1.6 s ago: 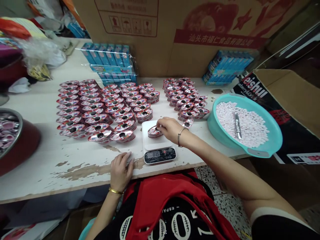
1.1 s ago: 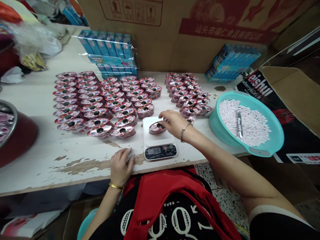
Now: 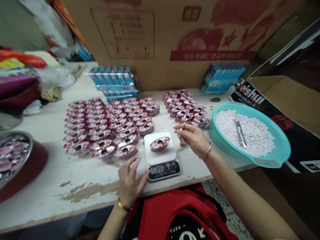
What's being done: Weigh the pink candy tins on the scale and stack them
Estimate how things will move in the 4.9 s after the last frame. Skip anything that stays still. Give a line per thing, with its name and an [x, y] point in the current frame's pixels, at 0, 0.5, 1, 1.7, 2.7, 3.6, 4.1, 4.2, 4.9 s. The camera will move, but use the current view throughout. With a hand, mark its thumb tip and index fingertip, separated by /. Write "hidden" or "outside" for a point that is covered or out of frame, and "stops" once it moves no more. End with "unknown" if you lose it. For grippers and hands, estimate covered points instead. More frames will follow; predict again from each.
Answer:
pink oval candy tin: [159, 143] [164, 113] [157, 112] stops
pink oval candy tin: [182, 141] [182, 141] [187, 134] [160, 144] stops
left hand: [146, 170]/[139, 156] [168, 113]/[163, 112] [193, 139]/[188, 133] [154, 153]/[153, 141] [135, 175]/[134, 167] [136, 174]/[135, 167] [136, 174]/[135, 166] [136, 174]/[135, 167] [139, 171]/[137, 162]
right hand: [176, 131]/[175, 128] [224, 145]/[224, 140] [208, 151]/[208, 147] [190, 158]/[187, 154] [161, 142]/[159, 143] [224, 114]/[224, 112] [232, 133]/[235, 135] [226, 128]/[228, 129] [175, 132]/[175, 128]

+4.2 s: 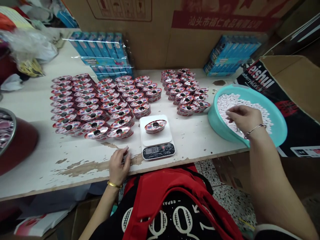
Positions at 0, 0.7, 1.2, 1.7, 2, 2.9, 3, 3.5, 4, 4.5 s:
pink oval candy tin: [155, 126] [155, 126] [162, 98] [156, 98] stops
pink oval candy tin: [187, 109] [187, 109] [187, 109] [189, 107] [171, 116] [165, 121] stops
left hand: [130, 154]/[129, 148] [133, 152]/[130, 143] [165, 101]/[163, 96] [190, 110]/[189, 110] [173, 120]/[173, 116] [139, 141]/[144, 138] [141, 141]/[146, 139] [150, 134]/[151, 130] [148, 137]/[148, 134] [145, 139]/[146, 136]
right hand: [225, 111]/[227, 112] [170, 112]/[170, 109] [195, 135]/[192, 135] [196, 132]/[193, 135] [195, 134]/[193, 138] [225, 122]/[223, 120] [231, 120]/[228, 117] [199, 103]/[200, 100] [168, 114]/[167, 114] [178, 107]/[177, 107]

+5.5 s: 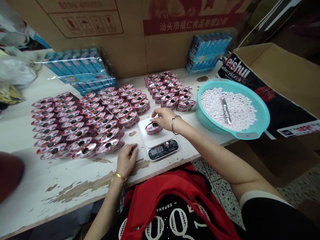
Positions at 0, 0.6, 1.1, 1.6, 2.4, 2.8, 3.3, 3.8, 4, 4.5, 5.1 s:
left hand: [138, 148]/[138, 145] [141, 146]/[141, 142] [168, 143]/[167, 144] [168, 142]/[167, 144] [169, 143]/[167, 146] [167, 146]/[164, 148] [149, 124]/[147, 124] [142, 125]/[142, 126] [155, 132]/[149, 117] [148, 126]/[140, 111] [147, 126]/[145, 118]
right hand: [151, 119]/[152, 119] [190, 134]/[189, 133] [188, 130]/[186, 134] [163, 119]/[164, 122] [185, 128]/[182, 132] [186, 130]/[182, 132] [190, 134]/[189, 131] [190, 136]/[189, 132] [190, 134]/[189, 132] [193, 132]/[189, 132] [189, 129]/[188, 133]

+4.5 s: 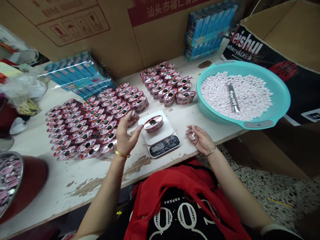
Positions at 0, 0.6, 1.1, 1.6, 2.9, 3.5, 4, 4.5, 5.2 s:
pink oval candy tin: [153, 123] [153, 123] [152, 123] [147, 103] [145, 106] stops
pink oval candy tin: [170, 97] [170, 97] [170, 97] [170, 97] [170, 97] [170, 97] [166, 122] [161, 124] [165, 124]
left hand: [142, 126]/[133, 111] [142, 125]/[140, 117] [151, 130]/[145, 115] [146, 104]/[145, 97] [139, 139]/[139, 133] [150, 138]/[152, 133] [165, 133]/[166, 120] [161, 130]/[161, 121] [151, 133]/[152, 126]
right hand: [192, 127]/[189, 127] [188, 124]/[187, 128] [156, 114]/[156, 112] [180, 122]/[179, 126] [173, 125]/[174, 134] [190, 130]/[189, 128] [167, 112]/[165, 110] [165, 114]/[160, 114] [201, 93]/[198, 89]

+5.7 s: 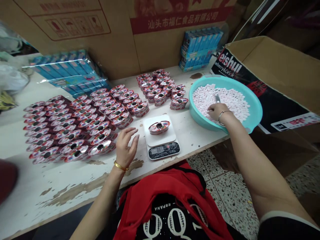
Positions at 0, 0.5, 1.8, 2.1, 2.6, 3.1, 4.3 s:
pink oval candy tin: [159, 127] [160, 126] hidden hidden [122, 126] stops
pink oval candy tin: [160, 99] [160, 99] [161, 95] [161, 118] [159, 125] stops
handful of white candies: hidden [214, 109] [219, 106] [220, 107] [220, 109] [194, 112] [166, 138]
left hand: [138, 136]/[138, 130] [161, 133]/[164, 129] [161, 96]/[162, 97] [160, 120]/[160, 118] [143, 136]/[141, 127] [140, 143]/[139, 136] [155, 123]/[153, 123]
right hand: [208, 112]/[207, 112] [212, 110]/[210, 110] [219, 100]/[219, 97] [219, 101]/[219, 98] [218, 102]/[219, 101] [190, 108]/[191, 110] [164, 132]/[162, 134]

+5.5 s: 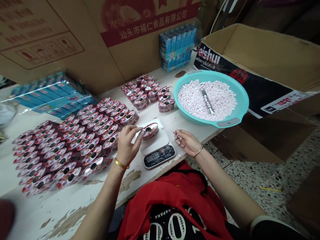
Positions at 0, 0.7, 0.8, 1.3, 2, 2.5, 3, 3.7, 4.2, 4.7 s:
pink oval candy tin: [149, 131] [149, 131] [149, 131] [148, 129] [152, 131] [123, 141] [114, 153] stops
pink oval candy tin: [142, 102] [142, 102] [142, 102] [142, 102] [142, 102] [142, 102] [142, 102] [150, 132] stops
handful of white candies: [178, 137] [208, 154] [200, 161] [200, 161] [199, 161] [199, 164] [189, 157] [184, 155] [184, 152] [151, 127]
left hand: [142, 134]/[143, 129] [157, 151]/[163, 145] [160, 151]/[166, 144] [169, 128]/[168, 131] [150, 130]/[150, 127] [126, 146]/[123, 138] [138, 113]/[137, 107] [150, 134]/[149, 131] [134, 174]/[135, 169] [132, 178]/[131, 171]
right hand: [176, 130]/[174, 133] [211, 144]/[208, 153] [201, 151]/[200, 159] [190, 160]/[188, 159] [196, 153]/[198, 156] [195, 157]/[193, 158] [187, 151]/[184, 147] [184, 153]/[182, 150] [178, 155]/[177, 150] [149, 131]/[146, 130]

